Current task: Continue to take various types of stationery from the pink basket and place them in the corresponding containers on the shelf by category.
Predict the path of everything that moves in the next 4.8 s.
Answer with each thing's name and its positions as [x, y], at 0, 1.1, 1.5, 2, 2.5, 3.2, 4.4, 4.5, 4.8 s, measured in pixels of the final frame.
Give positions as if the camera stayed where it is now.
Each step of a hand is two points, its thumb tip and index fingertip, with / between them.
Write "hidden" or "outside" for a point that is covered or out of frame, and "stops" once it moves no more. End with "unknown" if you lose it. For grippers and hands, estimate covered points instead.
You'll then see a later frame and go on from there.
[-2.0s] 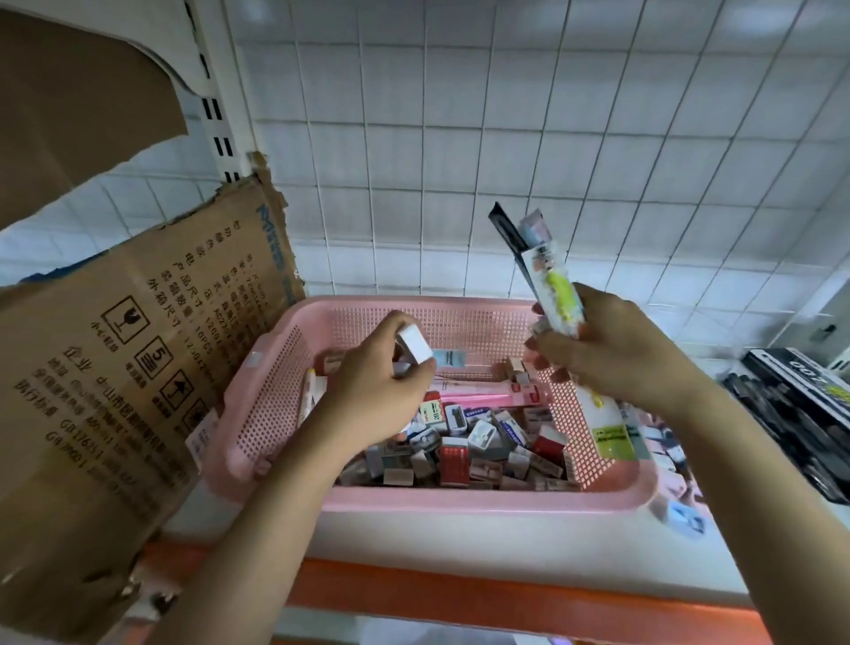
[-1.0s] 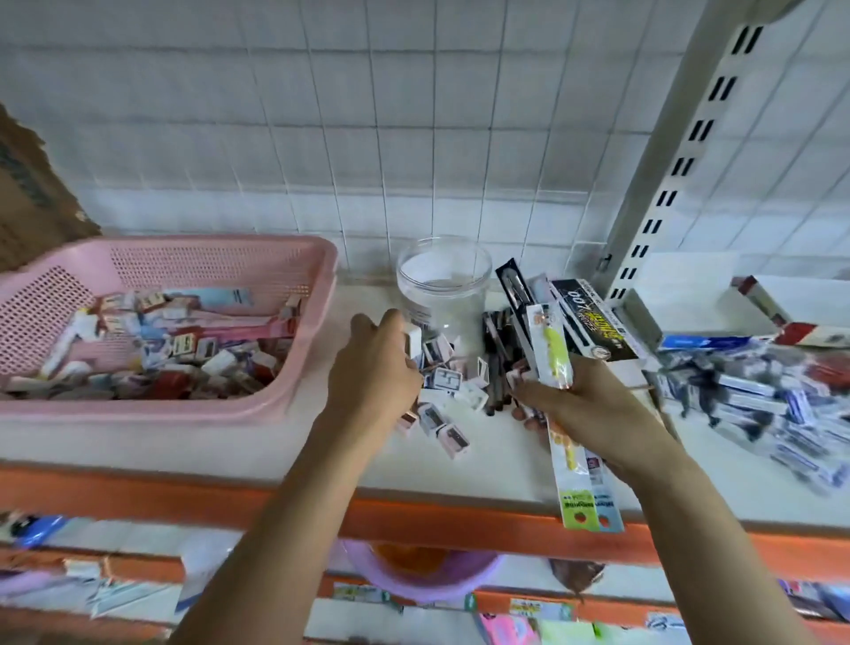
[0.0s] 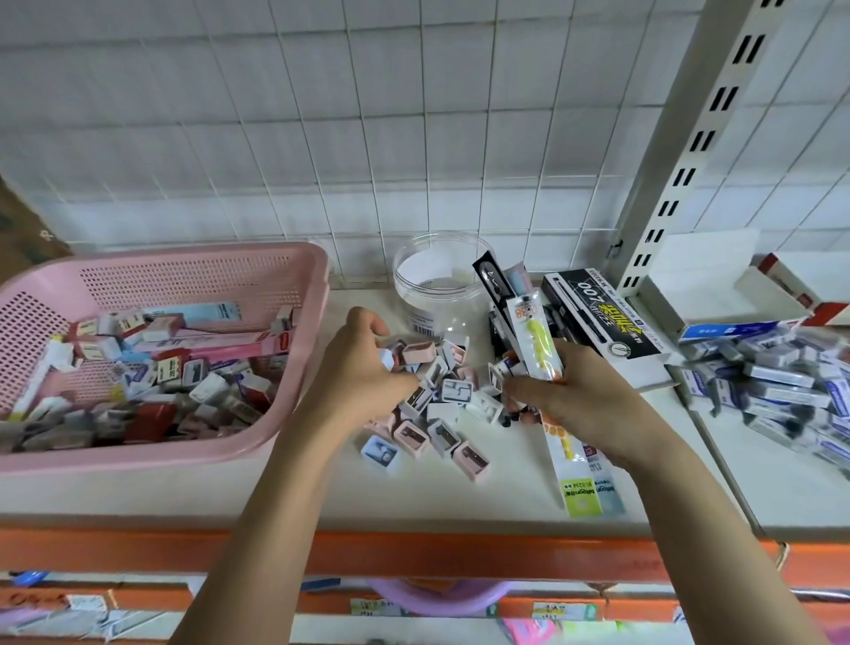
bunch of pen refill packs with green label: [550, 386] [551, 388] [553, 398] [688, 396] outside outside outside outside outside
red and white eraser: hidden hidden hidden [493, 341] [842, 370] [760, 365] outside stops
left hand: [411, 369]/[386, 329] [410, 313]/[416, 328] [438, 375]/[422, 333] [498, 345]/[508, 308] outside/[849, 348] [783, 358]/[778, 349] outside outside outside
right hand: [506, 384]/[511, 389] [509, 385]/[514, 387] [508, 395]/[521, 396] [631, 386]/[633, 375] outside [824, 326]/outside outside outside outside

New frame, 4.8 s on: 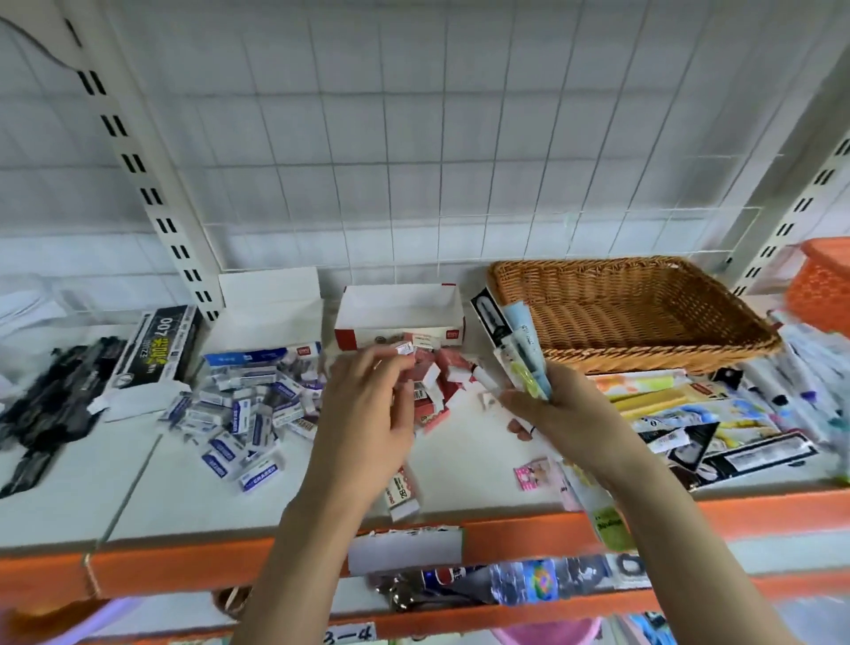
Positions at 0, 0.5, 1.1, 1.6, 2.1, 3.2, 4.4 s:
bunch of pen refill packs with green label: [551, 412] [739, 384] [630, 403] [614, 418] [671, 429] [671, 429] hidden
white marker with black tip: [489, 383] [565, 370] [647, 356] [638, 369] [792, 325] hidden hidden
left hand: [405, 387]/[409, 362] [572, 375]/[579, 363] [558, 408]/[557, 394] [553, 401]/[556, 395] [664, 367]/[665, 365] [270, 424]/[279, 419] outside
right hand: [502, 391]/[506, 401] [703, 377]/[701, 362] [638, 405]/[626, 359] [626, 431]/[628, 397] [790, 351]/[793, 319] [377, 417]/[374, 419] outside

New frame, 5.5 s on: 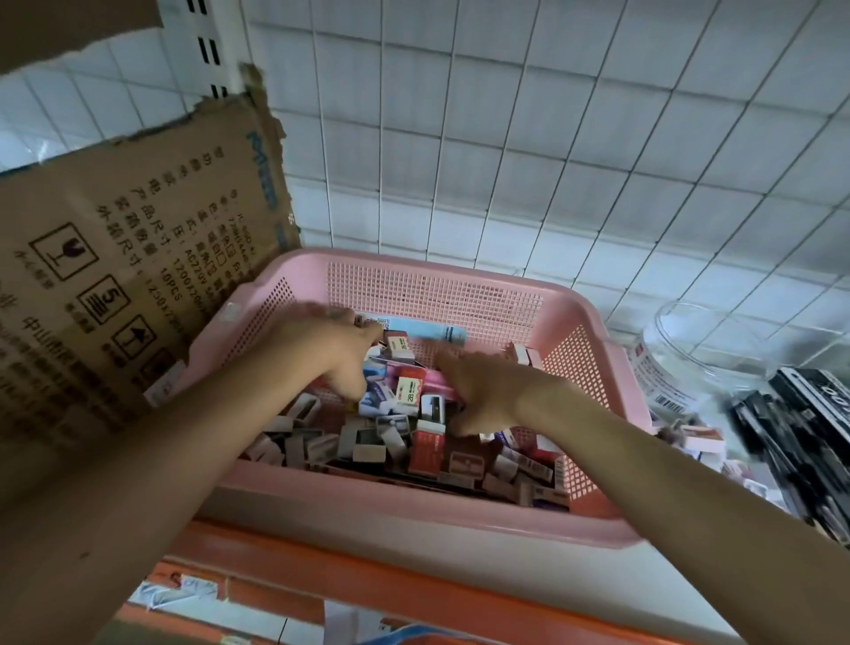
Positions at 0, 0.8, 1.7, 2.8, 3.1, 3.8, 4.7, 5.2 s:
bunch of pink and blue refill packs: [425, 379] [445, 359] [407, 354] [581, 328] [816, 406] outside outside outside
handful of red and white erasers: hidden hidden hidden [426, 401] [580, 435] outside [807, 540] outside
light blue pencil sharpener: hidden hidden hidden hidden [573, 374] outside outside outside
blue and white eraser: hidden hidden hidden [553, 378] [735, 438] outside outside outside
left hand: [346, 382]/[377, 319] [361, 358]/[375, 356] [392, 415]/[356, 398] [455, 361]/[441, 362] [616, 394]/[604, 394] outside [834, 460]/[819, 485] outside
right hand: [454, 424]/[429, 363] [514, 368]/[508, 375] [432, 395]/[419, 349] [557, 339]/[563, 346] [753, 399]/[764, 435] outside outside outside

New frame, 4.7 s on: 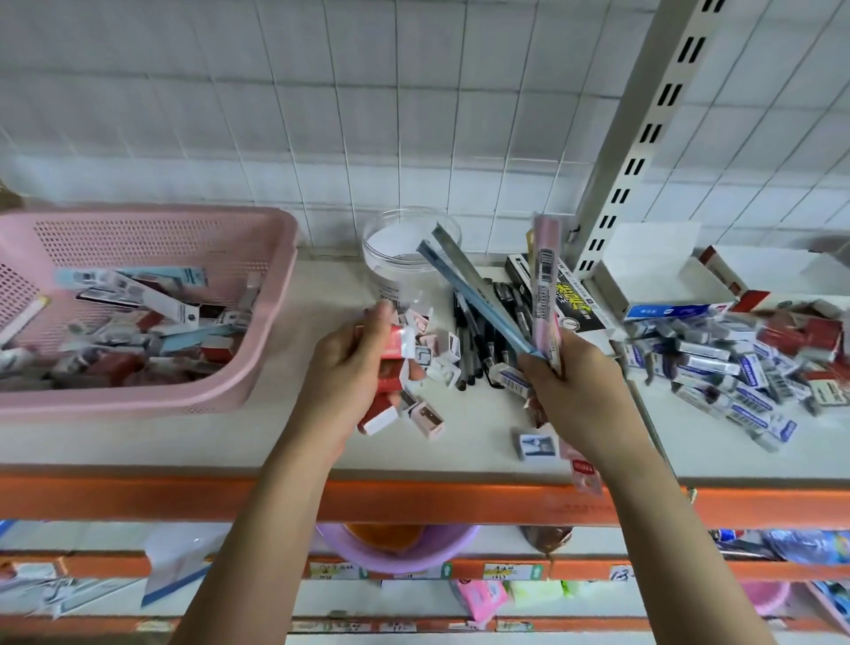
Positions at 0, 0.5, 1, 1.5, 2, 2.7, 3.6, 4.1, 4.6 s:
bunch of pink and blue refill packs: [547, 343] [651, 370] [639, 380] [582, 357] outside outside outside outside outside
handful of red and white erasers: [386, 372] [449, 401] [506, 428] [415, 384] [689, 355] outside hidden hidden hidden
light blue pencil sharpener: [537, 446] [543, 443] [490, 429] [441, 416] stops
blue and white eraser: [511, 380] [595, 403] [583, 411] [533, 390] [627, 416] [771, 457] [762, 469] [809, 368] hidden
left hand: [386, 299]/[412, 328] [557, 433]/[557, 411] [520, 439]/[524, 424] [431, 320]/[436, 332] [715, 332]/[700, 322] outside [746, 424]/[689, 404] [778, 379]/[765, 384] outside
right hand: [524, 350]/[531, 365] [619, 375]/[619, 390] [605, 382]/[607, 393] [551, 361]/[555, 378] [824, 353]/[826, 366] outside outside outside outside

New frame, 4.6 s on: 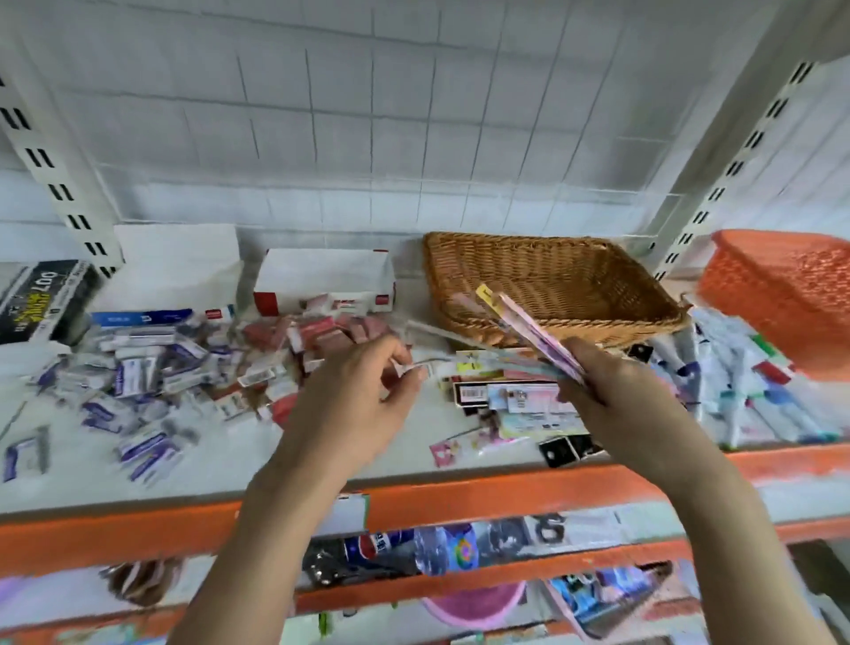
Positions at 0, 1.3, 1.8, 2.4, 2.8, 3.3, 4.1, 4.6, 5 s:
bunch of pink and blue refill packs: [558, 356] [589, 387] [563, 386] hidden hidden hidden hidden hidden hidden
left hand: [424, 365]/[413, 362] [447, 417]/[437, 413] [314, 411]/[308, 409] outside outside outside outside outside outside
right hand: [561, 384]/[542, 358] [479, 423]/[468, 401] [410, 401]/[402, 380] outside outside outside outside outside outside

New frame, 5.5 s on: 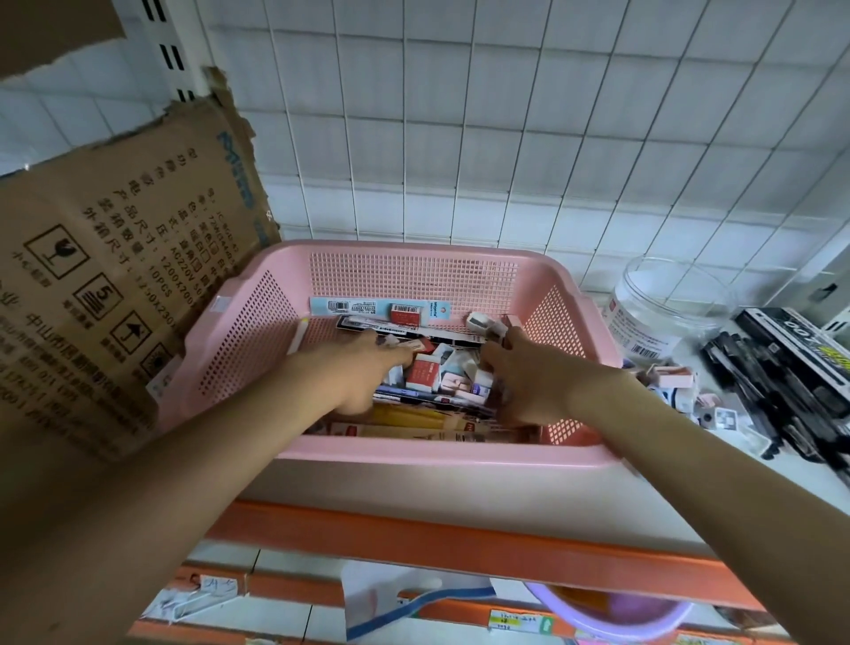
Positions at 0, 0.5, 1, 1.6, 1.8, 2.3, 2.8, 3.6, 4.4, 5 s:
pair of lavender and pink refill packs: [425, 400] [410, 385] [413, 286] [622, 272] [845, 258] [755, 342] [758, 316] [713, 321] [754, 318] [782, 375]
handful of blue and white erasers: hidden hidden [490, 341] [738, 375] outside outside outside outside [844, 435] [844, 440]
left hand: [352, 384]/[413, 342] [365, 396]/[393, 351] [385, 329]/[369, 332] [580, 315]/[563, 313] [814, 319]/[789, 329] [786, 360]/[785, 361] [816, 327]/[759, 331] [738, 344]/[732, 344] [769, 341]/[764, 329] [769, 392]/[737, 372]
right hand: [497, 408]/[474, 356] [493, 406]/[478, 379] [491, 354]/[484, 337] [703, 356]/[735, 352] outside outside outside [843, 424]/outside [810, 435]/[840, 426] [812, 441]/[837, 435]

